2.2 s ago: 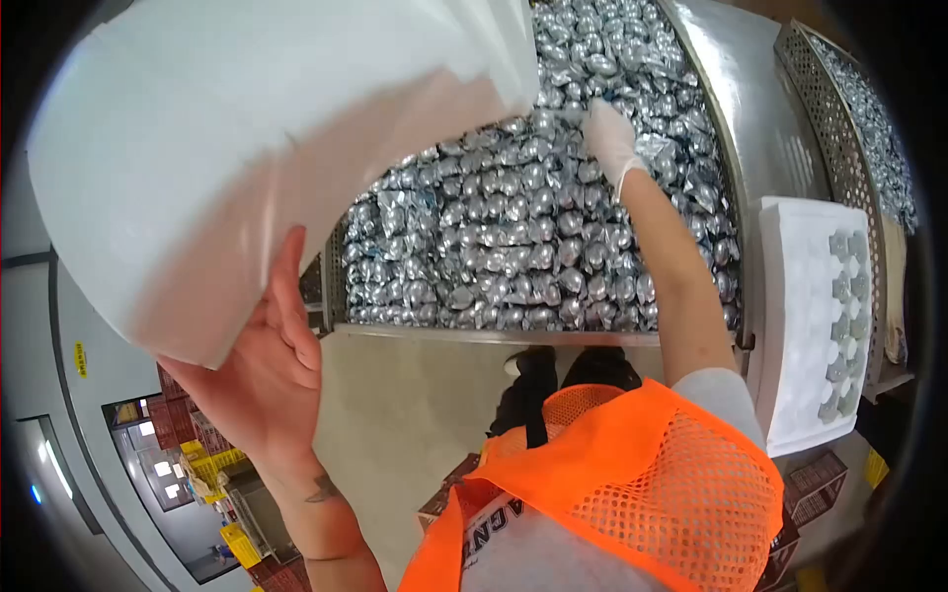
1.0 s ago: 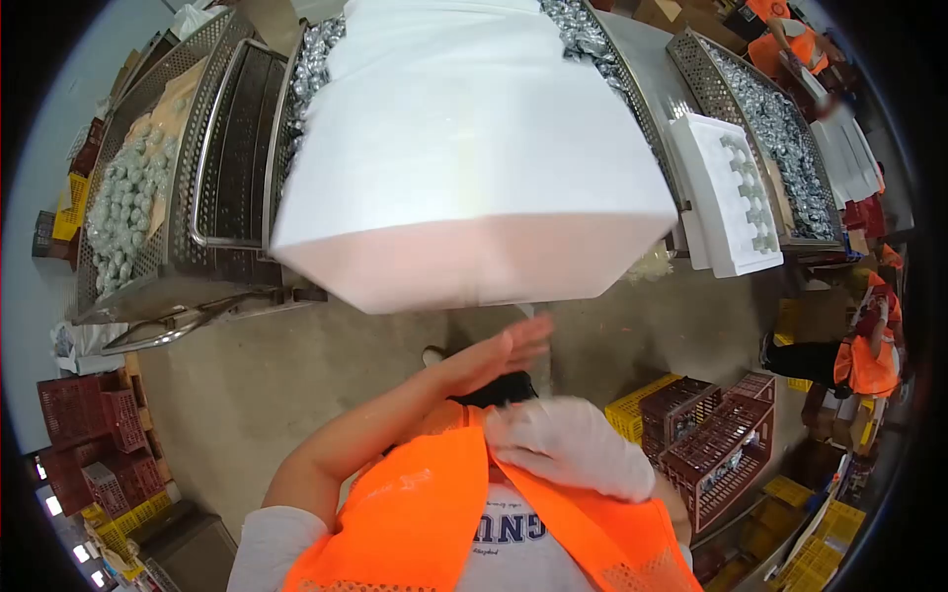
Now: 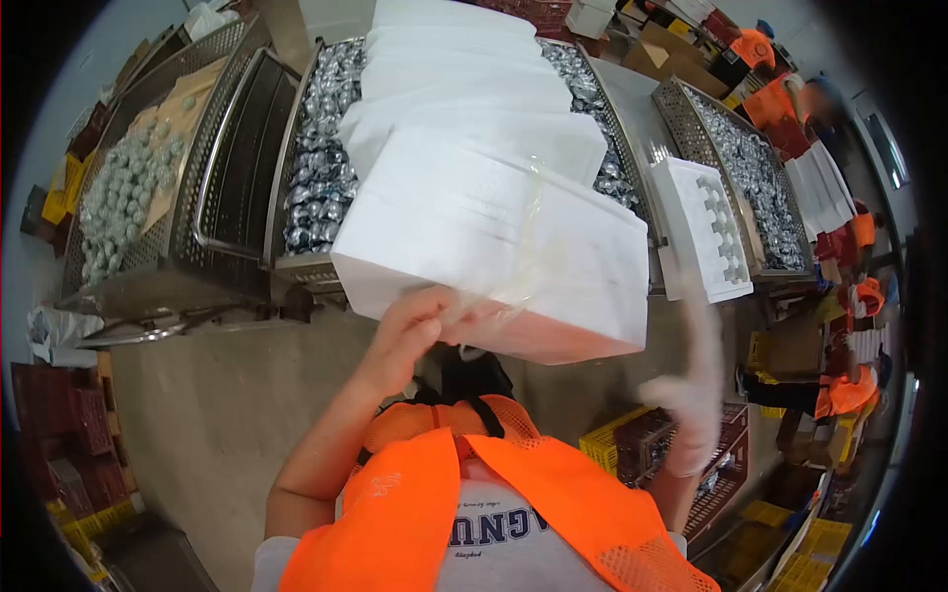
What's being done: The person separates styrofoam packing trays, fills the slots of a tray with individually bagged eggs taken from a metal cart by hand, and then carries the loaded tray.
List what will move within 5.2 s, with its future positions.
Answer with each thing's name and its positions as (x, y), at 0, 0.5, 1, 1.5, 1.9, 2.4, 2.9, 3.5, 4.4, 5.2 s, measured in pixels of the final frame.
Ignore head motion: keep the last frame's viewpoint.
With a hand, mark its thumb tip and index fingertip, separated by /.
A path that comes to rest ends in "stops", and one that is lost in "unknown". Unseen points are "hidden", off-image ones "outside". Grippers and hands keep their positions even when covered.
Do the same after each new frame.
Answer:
stack of white foam trays: (481, 170) (492, 165) (484, 145) (474, 158) (466, 158) (421, 167) (389, 162) (358, 141) (283, 137) (305, 102)
strip of clear packing tape: (526, 237) (536, 153) (473, 150) (483, 144) (453, 186) (263, 372) (267, 410) (176, 255) hidden (79, 173)
left hand: (443, 317)/(465, 313) (545, 144)/(528, 126) (484, 137)/(474, 122) (483, 119)/(473, 111) (384, 148)/(395, 147) (200, 428)/(198, 422) (290, 420)/(274, 411) (208, 213)/(205, 220) (127, 130)/(141, 130) unknown
right hand: (636, 375)/(685, 279) (569, 317)/(580, 283) (570, 274)/(569, 241) (562, 266)/(561, 230) (555, 256)/(565, 200) (524, 245)/(568, 195) (437, 251)/(435, 166) (267, 301)/(235, 242) (431, 139)/(433, 124) (362, 147)/(366, 160)

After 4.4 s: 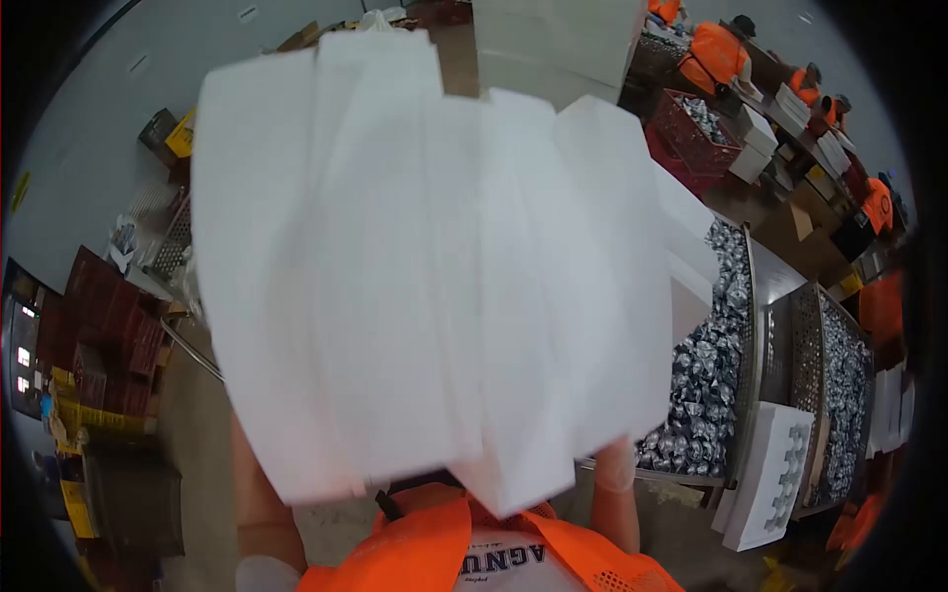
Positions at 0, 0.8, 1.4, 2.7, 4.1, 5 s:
stack of white foam trays: (437, 281) (467, 222) stops
strip of clear packing tape: hidden (179, 305) (317, 341) (620, 560) hidden hidden
left hand: (247, 284)/(268, 279) (82, 355)/(83, 338) (281, 364)/(334, 330) (603, 543)/(597, 546) (662, 495)/(679, 467) (518, 522)/(508, 497)
right hand: (587, 383)/(595, 363) (518, 354)/(516, 352) (337, 403)/(341, 366) (591, 585)/(635, 572) (694, 516)/(692, 517) (608, 512)/(607, 508)

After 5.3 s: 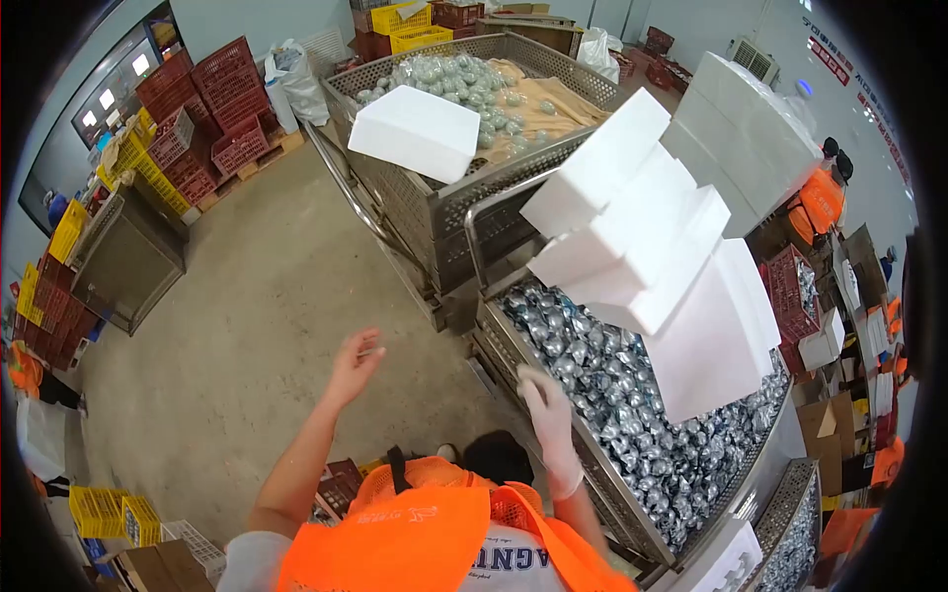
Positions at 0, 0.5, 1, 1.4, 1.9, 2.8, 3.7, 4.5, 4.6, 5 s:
white foam egg tray: (412, 149) (409, 144) (411, 136) (419, 130) (407, 117) (414, 134) (496, 197) (562, 417) (570, 412) (634, 397)
white foam tray lid: (418, 123) (416, 113) (423, 108) (431, 99) (472, 48) (482, 135) (500, 268) (456, 367) (463, 373) (541, 408)
left hand: (384, 352)/(379, 332) (351, 154)/(345, 131) (383, 70)/(392, 95) (393, 71)/(402, 87) (357, 80)/(366, 88) (386, 91)/(413, 103) (429, 158)/(445, 152) (506, 371)/(560, 347) (517, 377)/(559, 351) (589, 386)/(606, 350)
right hand: (527, 386)/(527, 371) (427, 153)/(447, 111) (434, 136)/(449, 114) (444, 112)/(455, 102) (480, 85)/(494, 79) (414, 151)/(451, 174) (508, 253)/(549, 236) (499, 508)/(503, 493) (530, 498)/(533, 487) (637, 472)/(626, 461)

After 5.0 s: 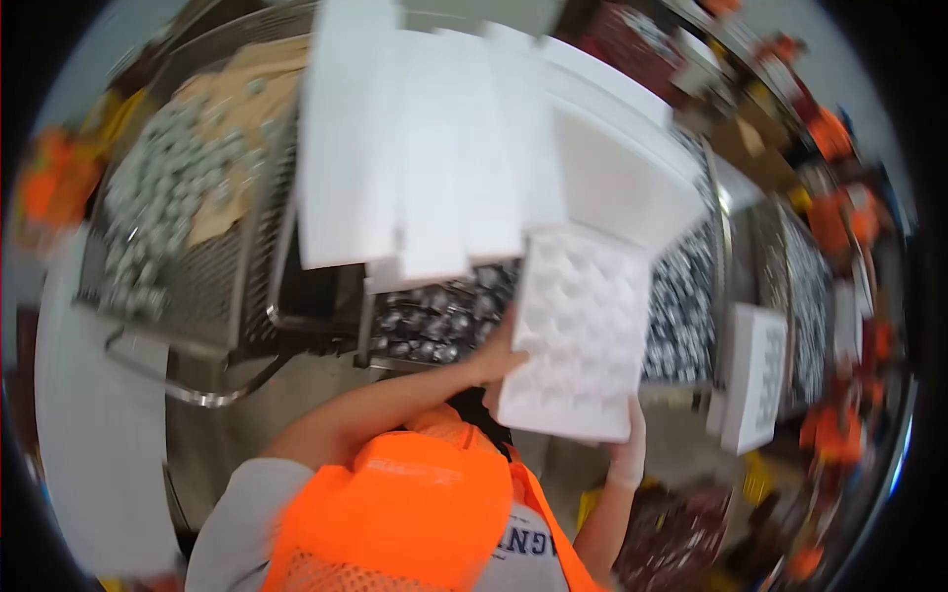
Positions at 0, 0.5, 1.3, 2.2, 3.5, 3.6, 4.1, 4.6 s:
white foam egg tray: (578, 329) (552, 348) stops
white foam tray lid: (501, 403) (516, 418) hidden (538, 431) stops
bagged pale green egg: hidden hidden hidden (153, 247) (581, 285) (563, 266) (554, 266) (554, 266)
bagged pale green egg: hidden hidden hidden (166, 275) (493, 378) (499, 367) (509, 350) (524, 258)
left hand: (526, 355)/(513, 300) (506, 341)/(476, 318) (181, 260)/(173, 219) (152, 252)/(191, 237) (487, 385)/(490, 356) (494, 377)/(496, 347) (504, 379)/(493, 332) (456, 415)/(453, 371)
right hand: (632, 397)/(613, 385) (620, 394)/(599, 389) (141, 305)/(138, 280) (152, 272)/(152, 219) (581, 293)/(589, 275) (559, 268)/(556, 258) (541, 345)/(529, 315) (529, 260)/(533, 251)

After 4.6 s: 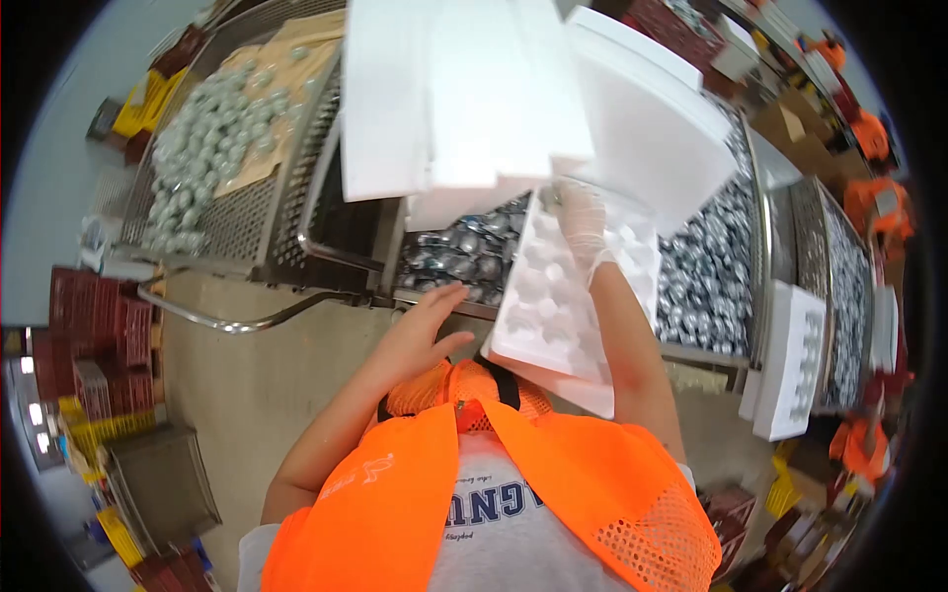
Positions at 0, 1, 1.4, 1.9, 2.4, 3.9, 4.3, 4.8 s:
bagged pale green egg: hidden (245, 146) (265, 133) (462, 219) (603, 254) hidden hidden hidden
bagged pale green egg: hidden hidden (239, 157) (161, 147) (474, 250) (547, 223) stops
bagged pale green egg: hidden hidden hidden (168, 119) (449, 254) (569, 230) (547, 244) (543, 253)
left hand: (467, 335)/(467, 288) (246, 161)/(232, 139) (238, 148)/(236, 148) (151, 127)/(179, 104) (458, 267)/(463, 230) (385, 333)/(397, 330) (400, 333)/(411, 328) (411, 336)/(418, 327)
right hand: (556, 199)/(560, 191) (245, 153)/(247, 141) (264, 146)/(263, 138) (446, 234)/(477, 199) (595, 260)/(612, 243) (566, 234)/(572, 221) (540, 246)/(540, 229) (535, 249)/(527, 235)

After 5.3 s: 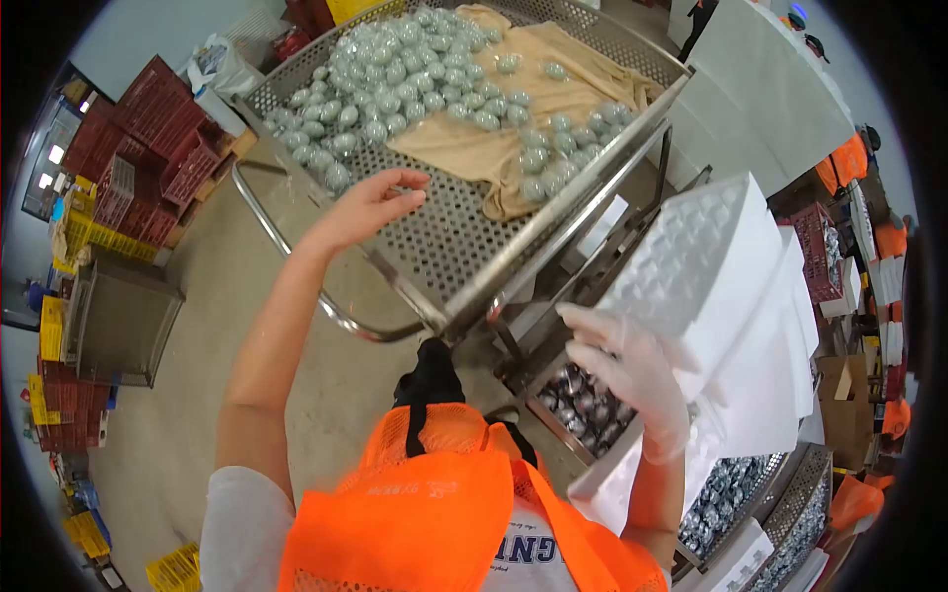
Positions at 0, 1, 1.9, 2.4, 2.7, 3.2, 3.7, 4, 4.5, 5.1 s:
bagged pale green egg: hidden (463, 112) (674, 456) (664, 460) stops
bagged pale green egg: hidden (406, 67) (644, 471) (640, 451) (636, 465) stops
bagged pale green egg: hidden (483, 108) (605, 348) (643, 477) (642, 471) (652, 476) (650, 479) stops
bagged pale green egg: hidden hidden hidden hidden hidden hidden (517, 171) (533, 166) (581, 386) (635, 522)
bagged pale green egg: hidden hidden hidden hidden hidden hidden (385, 113) (376, 118) (364, 102) (625, 510)
left hand: (420, 197)/(424, 179) (408, 64)/(400, 61) (641, 487)/(658, 462) (640, 471)/(658, 452) (633, 481)/(650, 466) (625, 482)/(641, 465) (397, 140)/(399, 122) (376, 133)/(380, 125) (348, 96)/(357, 86) (616, 502)/(629, 498)
right hand: (576, 352)/(576, 312) (452, 111)/(465, 101) (662, 465)/(670, 449) (652, 489)/(658, 482) (661, 470)/(669, 463) (665, 466)/(673, 449) (518, 185)/(520, 178) (520, 181)/(524, 177) (577, 404)/(606, 379) (643, 526)/(657, 517)

